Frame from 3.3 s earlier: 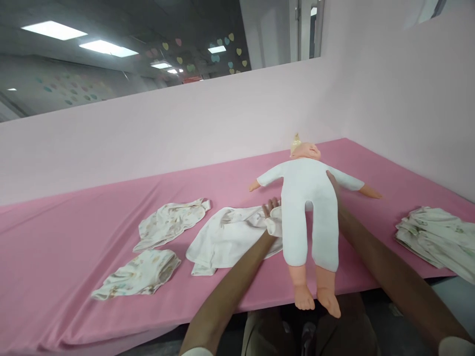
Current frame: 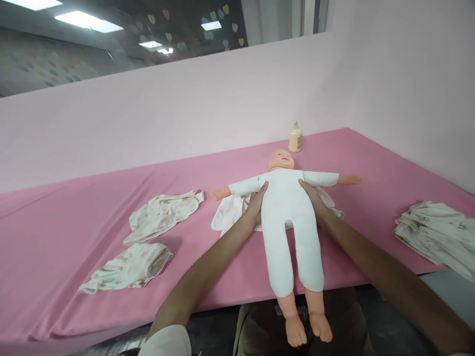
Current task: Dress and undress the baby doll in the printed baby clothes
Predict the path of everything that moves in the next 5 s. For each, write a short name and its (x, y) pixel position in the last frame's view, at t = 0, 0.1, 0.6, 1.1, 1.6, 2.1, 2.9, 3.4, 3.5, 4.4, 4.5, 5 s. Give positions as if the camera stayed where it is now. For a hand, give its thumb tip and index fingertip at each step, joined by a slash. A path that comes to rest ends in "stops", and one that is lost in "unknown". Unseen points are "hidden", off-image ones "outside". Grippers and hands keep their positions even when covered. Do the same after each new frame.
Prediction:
white printed baby shirt: (241, 213) (241, 213) (241, 213) (241, 213) (241, 221) (240, 220) (238, 220) (240, 201) (242, 199) (323, 201) (321, 198) (316, 197)

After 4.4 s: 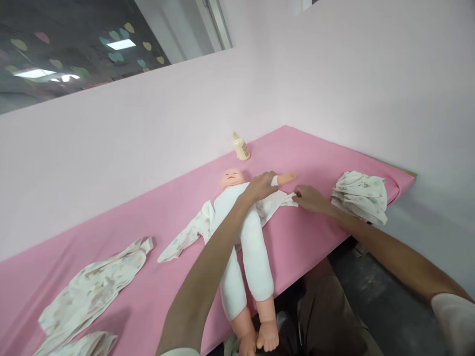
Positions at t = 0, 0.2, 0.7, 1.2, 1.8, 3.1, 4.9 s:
white printed baby shirt: (269, 206) (266, 203) (267, 201) (267, 205) (266, 199) (260, 201) (208, 241)
left hand: (275, 188)/(277, 184) (269, 182)/(268, 180) (266, 181)/(264, 179) (271, 176)/(271, 168) (270, 174)/(265, 173) (270, 186)/(269, 186) (212, 213)/(209, 227)
right hand: (295, 197)/(297, 199) (293, 184)/(295, 186) (297, 167)/(294, 166) (258, 186)/(260, 181) (271, 174)/(273, 172) (265, 178)/(259, 173) (249, 190)/(256, 193)

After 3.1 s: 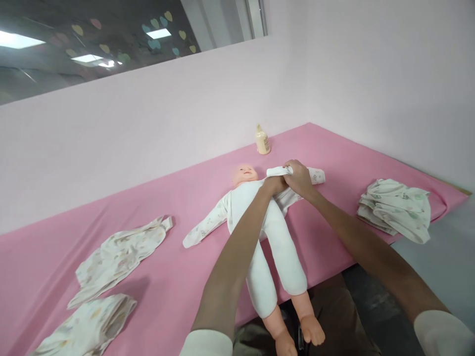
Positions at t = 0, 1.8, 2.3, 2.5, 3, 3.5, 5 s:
white printed baby shirt: (285, 196) (248, 218) (247, 216) (247, 205) (248, 202) (245, 204) (241, 206)
left hand: (291, 183)/(289, 183) (232, 202)/(228, 215) (228, 191)/(228, 194) (234, 183)/(236, 187) (239, 184)/(241, 184) (241, 185)/(244, 181) (239, 183)/(244, 188)
right hand: (288, 174)/(282, 168) (271, 184)/(277, 188) (259, 181)/(269, 177) (248, 177)/(256, 175) (249, 182)/(255, 181) (246, 177)/(246, 184) (247, 188)/(241, 181)

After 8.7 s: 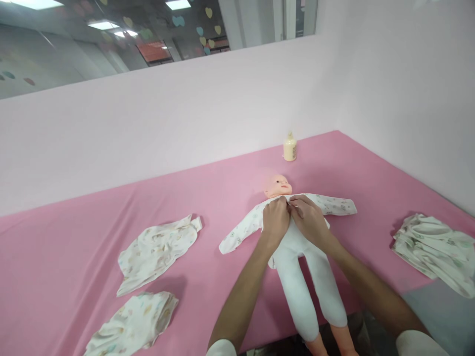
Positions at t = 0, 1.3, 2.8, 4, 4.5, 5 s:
left hand: (283, 207)/(286, 212) (286, 202)/(278, 209) (286, 204)/(286, 211) (280, 211)/(279, 206) (275, 237)/(272, 228) (278, 221)/(278, 221)
right hand: (294, 207)/(287, 208) (293, 207)/(286, 201) (293, 203)/(292, 203) (289, 211)/(284, 207) (305, 228)/(304, 226) (305, 221)/(303, 222)

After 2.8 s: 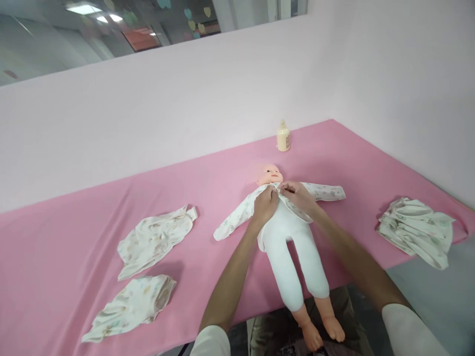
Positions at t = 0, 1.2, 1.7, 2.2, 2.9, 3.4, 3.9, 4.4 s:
left hand: (276, 192)/(276, 199) (271, 199)/(269, 194) (265, 223)/(262, 215) (268, 208)/(269, 209) (263, 211)/(265, 209) (274, 211)/(276, 211) (277, 213)/(277, 216) (279, 213)/(279, 215)
right hand: (283, 191)/(281, 191) (279, 199)/(275, 195) (295, 215)/(294, 213) (294, 207)/(293, 210) (293, 203)/(294, 206) (292, 210)/(293, 215) (289, 214)/(286, 215) (289, 215)/(286, 214)

